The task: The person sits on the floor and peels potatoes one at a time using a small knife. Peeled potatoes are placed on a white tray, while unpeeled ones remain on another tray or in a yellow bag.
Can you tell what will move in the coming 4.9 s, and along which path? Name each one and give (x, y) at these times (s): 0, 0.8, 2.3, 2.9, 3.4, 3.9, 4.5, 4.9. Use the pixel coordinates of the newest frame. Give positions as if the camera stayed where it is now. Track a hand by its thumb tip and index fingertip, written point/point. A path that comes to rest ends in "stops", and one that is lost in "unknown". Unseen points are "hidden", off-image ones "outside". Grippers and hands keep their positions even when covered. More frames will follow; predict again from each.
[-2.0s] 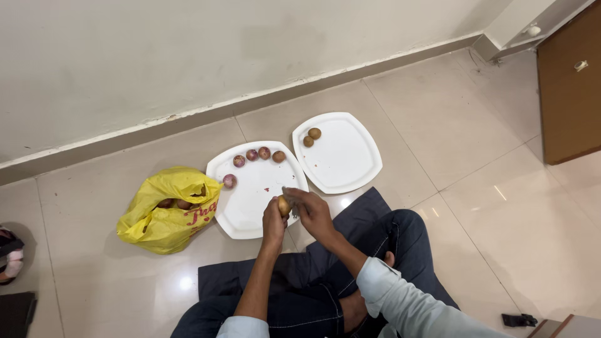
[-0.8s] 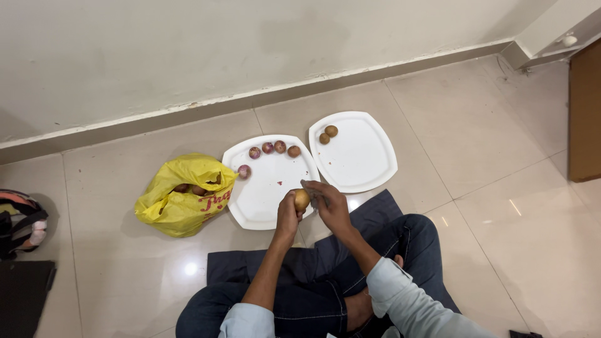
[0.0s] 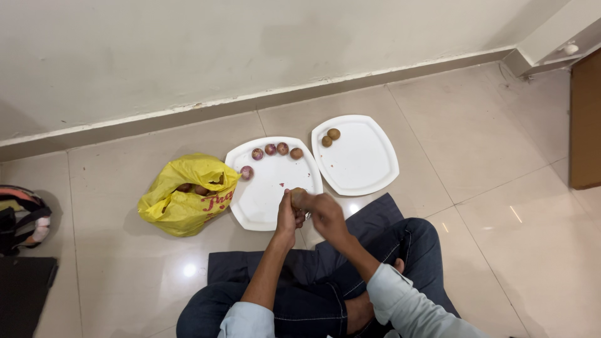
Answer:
left hand: (286, 189)/(306, 201) (301, 195)/(305, 196) (290, 189)/(306, 204) (291, 193)/(306, 193) (291, 190)/(306, 203) stops
right hand: (314, 209)/(301, 200) outside (315, 204)/(302, 194) (318, 205)/(307, 198) (321, 205)/(310, 196) (313, 207)/(303, 196) (317, 206)/(305, 200) (317, 205)/(306, 192)

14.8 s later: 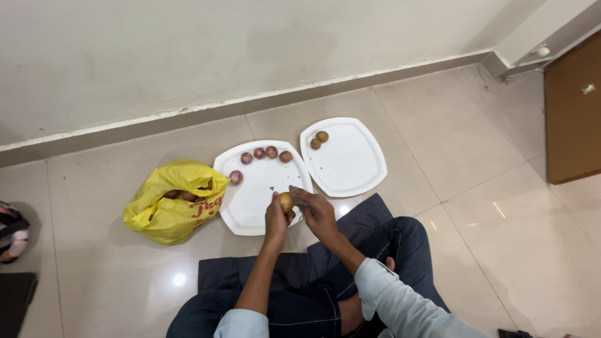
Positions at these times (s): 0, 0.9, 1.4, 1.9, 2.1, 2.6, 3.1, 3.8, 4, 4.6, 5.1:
brown potato: (285, 202) (308, 212) (328, 211) (337, 219) (333, 212) (304, 189) (287, 180) (291, 181) (293, 181) (295, 184) (289, 185)
small grey cloth: (296, 196) (323, 210) (341, 227) (350, 216) (349, 222) (311, 192) (298, 175) (304, 181) stops
left hand: (274, 192)/(290, 206) (300, 203)/(315, 206) (313, 207)/(328, 205) (324, 215)/(341, 215) (321, 205)/(338, 209) (296, 175)/(305, 186) (279, 171)/(290, 179) (287, 175)/(294, 177) (296, 177)/(295, 174) (305, 193)/(289, 173) (299, 196)/(284, 172)
right hand: (303, 210)/(296, 198) (331, 217)/(323, 205) (348, 234)/(334, 222) (359, 222)/(349, 208) (357, 226)/(349, 217) (322, 199)/(309, 189) (310, 183)/(299, 169) (311, 185)/(301, 172) (314, 186)/(306, 171) (312, 186)/(304, 172) (311, 189)/(299, 179)

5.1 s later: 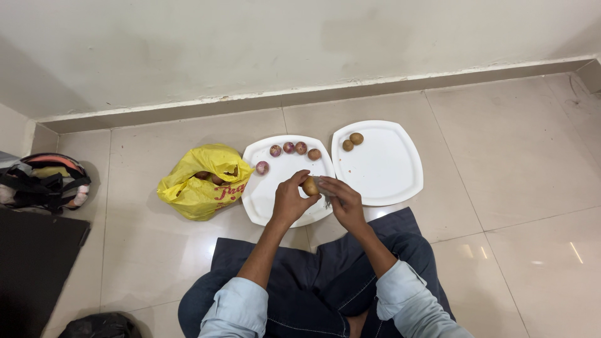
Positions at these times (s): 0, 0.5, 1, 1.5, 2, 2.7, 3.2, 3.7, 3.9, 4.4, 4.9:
left hand: (320, 198)/(308, 172) (313, 199)/(306, 169) (317, 185)/(315, 176) (302, 178)/(312, 181) (300, 177)/(310, 188) (303, 175)/(314, 186) (302, 174)/(312, 179) (321, 186)/(316, 172) (321, 187)/(315, 175) (319, 184)/(315, 176) (309, 176)/(309, 178)
right hand: (333, 194)/(321, 182) (330, 193)/(318, 183) (331, 191)/(324, 176) (325, 197)/(311, 191) (328, 194)/(315, 183) (334, 194)/(320, 180) (334, 195)/(322, 182) (334, 190)/(328, 176) (337, 193)/(327, 177) (337, 192)/(328, 175) (335, 191)/(324, 178)

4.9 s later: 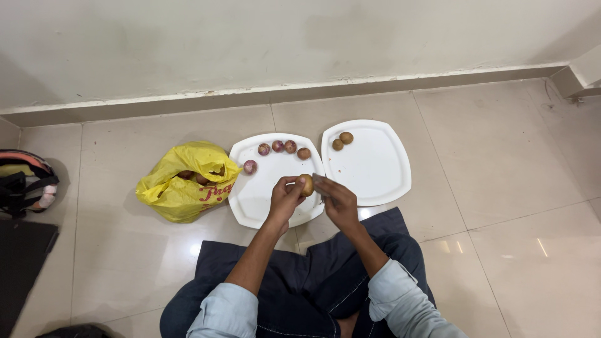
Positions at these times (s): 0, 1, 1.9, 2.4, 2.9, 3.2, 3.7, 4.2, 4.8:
small grey cloth: (318, 185) (310, 194) (311, 193) (313, 192) (305, 200) (306, 202) (316, 194) (306, 200) (315, 196)
left hand: (301, 179)/(301, 181) (292, 180)/(304, 189) (296, 180)/(305, 193) (297, 179)/(305, 199) (293, 179)/(307, 194) (294, 185)/(308, 186) (297, 178)/(307, 198) (295, 180)/(309, 200) (293, 182)/(308, 193)
right hand: (328, 196)/(317, 183) (320, 200)/(308, 187) (319, 200)/(309, 187) (323, 200)/(314, 182) (317, 207)/(303, 200) (315, 211)/(304, 201) (323, 201)/(318, 186) (317, 207)/(304, 198) (322, 204)/(311, 193)

